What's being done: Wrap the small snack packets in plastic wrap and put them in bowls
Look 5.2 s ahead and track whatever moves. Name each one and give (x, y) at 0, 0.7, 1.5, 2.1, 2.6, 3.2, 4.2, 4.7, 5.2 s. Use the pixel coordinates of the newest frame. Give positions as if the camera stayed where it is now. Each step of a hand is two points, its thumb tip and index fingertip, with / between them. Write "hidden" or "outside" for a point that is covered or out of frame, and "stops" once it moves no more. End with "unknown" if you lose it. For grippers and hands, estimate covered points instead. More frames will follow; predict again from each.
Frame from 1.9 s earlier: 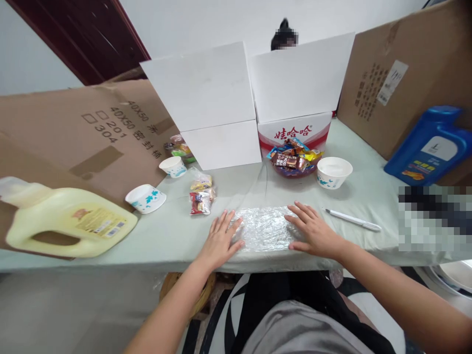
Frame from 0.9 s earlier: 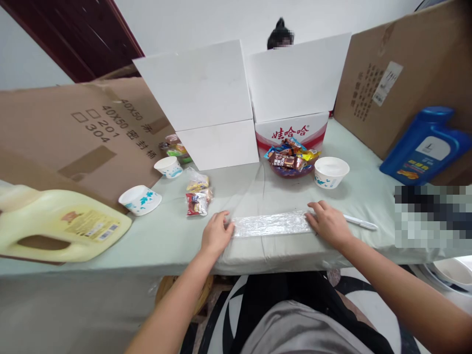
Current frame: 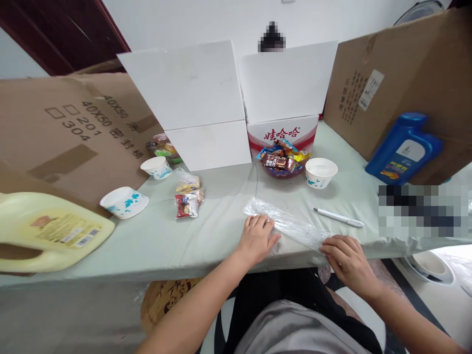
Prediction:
clear plastic wrap sheet: (289, 226) (278, 218) (267, 219) (273, 215) (284, 230) (277, 222) (313, 150) hidden hidden
clear plastic wrap sheet: (187, 179) (187, 179) (187, 179) (187, 179) (187, 179) (187, 179) (187, 179) (187, 179) (202, 180)
yellow snack packet: (185, 187) (185, 187) (185, 187) (185, 187) (185, 187) (185, 187) (185, 187) (185, 187) (200, 183)
left hand: (278, 234)/(274, 223) (277, 257)/(281, 228) (275, 250)/(279, 242) (264, 224)/(267, 223) (270, 236)/(277, 234) (267, 233)/(275, 227) (271, 235)/(273, 227) (243, 206)/(247, 199) (205, 181)/(200, 177)
right hand: (328, 253)/(321, 250) (274, 201)/(266, 195) (250, 206)/(247, 208) (272, 196)/(270, 193) (291, 257)/(279, 252) (277, 213)/(276, 211) (311, 157)/(311, 156) unknown

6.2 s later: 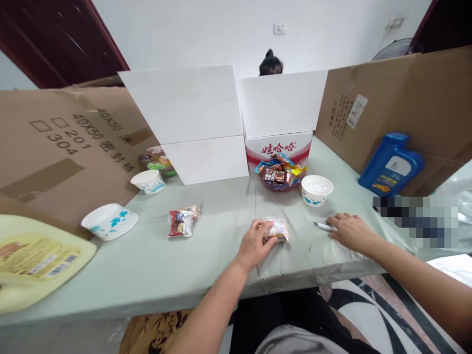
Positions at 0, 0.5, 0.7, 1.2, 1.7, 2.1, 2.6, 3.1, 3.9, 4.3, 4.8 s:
clear plastic wrap sheet: (276, 227) (275, 230) (276, 230) (279, 234) (291, 232) (285, 230) (292, 226) (284, 239) (290, 251) (280, 261) (274, 260)
yellow snack packet: (276, 232) (274, 233) (275, 234) (278, 238) (280, 236) (275, 234) (275, 235) (274, 234) (275, 235) (273, 243) (275, 239)
left hand: (274, 238)/(274, 225) (272, 239)/(262, 215) (268, 232)/(261, 217) (272, 239)/(269, 222) (251, 226)/(250, 225) (224, 225)/(218, 223) (259, 228)/(258, 230) (270, 291)/(283, 289) (272, 247)/(269, 225) (274, 263)/(266, 223) (265, 267)/(262, 233)
right hand: (331, 229)/(329, 223) (296, 224)/(284, 223) (326, 223)/(316, 224) (285, 226)/(279, 225) (318, 225)/(315, 224) (329, 223)/(326, 218) (319, 225)/(318, 221) (326, 224)/(320, 222) (321, 223)/(319, 222) (279, 258)/(267, 228) (284, 250)/(271, 227)

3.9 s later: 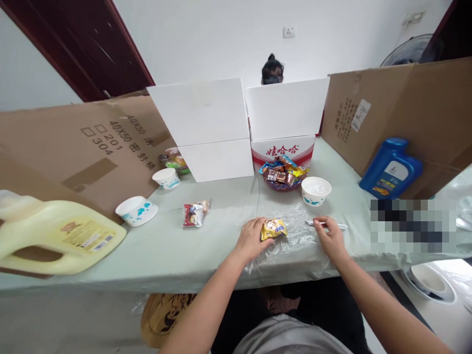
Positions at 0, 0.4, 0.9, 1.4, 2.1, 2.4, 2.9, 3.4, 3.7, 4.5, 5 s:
clear plastic wrap sheet: (286, 244) (277, 253) (272, 252) (282, 242) (272, 250) (272, 252) (265, 245) (257, 244) (258, 243) (264, 248) (270, 248)
yellow snack packet: (273, 229) (272, 236) (273, 233) (311, 184) (317, 184) stops
left hand: (270, 240)/(268, 220) (272, 254)/(267, 219) (264, 258)/(262, 228) (264, 261)/(264, 229) (234, 273)/(252, 259) (240, 267)/(248, 265) (229, 235)/(229, 234) (216, 233)/(215, 227) (259, 249)/(267, 250) (228, 234)/(229, 235) (261, 258)/(266, 240)
right hand: (315, 220)/(314, 220) (276, 250)/(267, 223) (281, 243)/(270, 222) (310, 189)/(309, 176) (313, 264)/(294, 250) (315, 254)/(302, 252) (295, 227)/(293, 224) (291, 232)/(292, 226) (292, 232)/(291, 228) (296, 226)/(293, 226) (296, 226)/(296, 227)

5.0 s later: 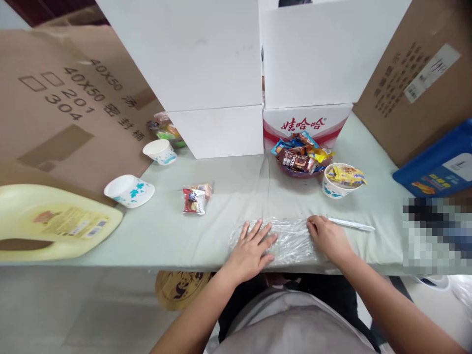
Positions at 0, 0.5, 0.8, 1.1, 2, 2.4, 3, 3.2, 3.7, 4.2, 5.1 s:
clear plastic wrap sheet: (280, 242) (270, 243) (277, 242) (280, 242) (283, 238) (312, 254) (302, 240) (298, 236) (296, 237) (300, 239) (293, 224)
left hand: (271, 255)/(277, 236) (252, 250)/(254, 225) (243, 269)/(249, 251) (237, 249)/(241, 247) (281, 260)/(279, 232) (301, 266)/(300, 241) (295, 274)/(300, 258) (293, 272)/(296, 240) (292, 269)/(299, 252) (291, 238)/(293, 239) (283, 238)/(296, 231)
right hand: (312, 221)/(310, 221) (298, 265)/(286, 240) (324, 261)/(307, 251) (330, 255)/(323, 252) (313, 260)/(304, 242) (355, 283)/(342, 280) (299, 227)/(294, 222) (292, 221)/(287, 214) (292, 215)/(291, 215) (302, 219)/(298, 213) (300, 217)/(297, 214)

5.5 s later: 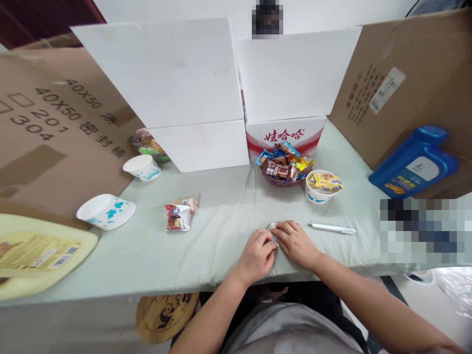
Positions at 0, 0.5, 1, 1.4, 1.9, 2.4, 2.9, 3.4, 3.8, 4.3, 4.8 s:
clear plastic wrap sheet: (273, 231) (288, 212) (345, 176) (319, 173) (295, 169) (291, 171) (304, 177) (307, 190) (312, 191) (311, 188) hidden
yellow snack packet: (324, 182) (324, 182) (324, 182) (317, 182) (296, 148) (306, 154) (306, 154) (310, 162) (312, 166) (295, 156) (295, 156)
white paper bowl with blue print: (321, 189) (321, 189) (321, 189) (321, 189) (321, 189) (321, 189) (321, 189) (321, 189) (330, 192) (334, 187) (347, 148)
left hand: (273, 249)/(279, 249) (273, 247)/(277, 249) (272, 246)/(276, 250) (271, 247)/(275, 250) (270, 246)/(274, 250) (271, 245)/(275, 249) (271, 247)/(275, 249) (312, 174)/(323, 174) (309, 164)/(312, 163) (275, 163)/(281, 154) (269, 206)/(274, 200)
right hand: (276, 241)/(270, 232) (291, 212)/(284, 210) (352, 173)/(344, 168) (319, 191)/(314, 177) (292, 160)/(297, 145) (291, 180)/(292, 165) (311, 181)/(303, 177) (300, 190)/(302, 188) (315, 192)/(310, 191) (313, 201)/(310, 194) (338, 157)/(334, 150)

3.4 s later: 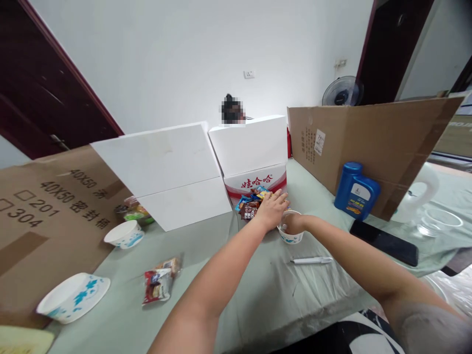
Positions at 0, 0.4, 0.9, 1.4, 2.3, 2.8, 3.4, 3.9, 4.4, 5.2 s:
white paper bowl with blue print: (291, 229) (292, 227) (290, 222) (301, 186) (282, 169) (282, 169) (282, 169) hidden hidden hidden
purple bowl of snack packets: (254, 207) (254, 207) (265, 208) (260, 208) (294, 204) (304, 181) (297, 178) (287, 181) stops
left hand: (281, 212)/(290, 210) (279, 203)/(282, 201) (251, 207)/(256, 198) (251, 250)/(256, 243) (255, 255)/(261, 254) (256, 255)/(261, 254) (260, 254)/(263, 252) (192, 253)/(192, 246) (134, 238)/(134, 230) (152, 223)/(146, 221)
right hand: (277, 228)/(279, 225) (290, 227)/(286, 227) (290, 236)/(287, 230) (304, 192)/(300, 186) (315, 214)/(315, 213) (312, 191)/(316, 192) (295, 185)/(303, 177) (213, 239)/(215, 234) (192, 274)/(192, 275) (196, 273)/(192, 277)

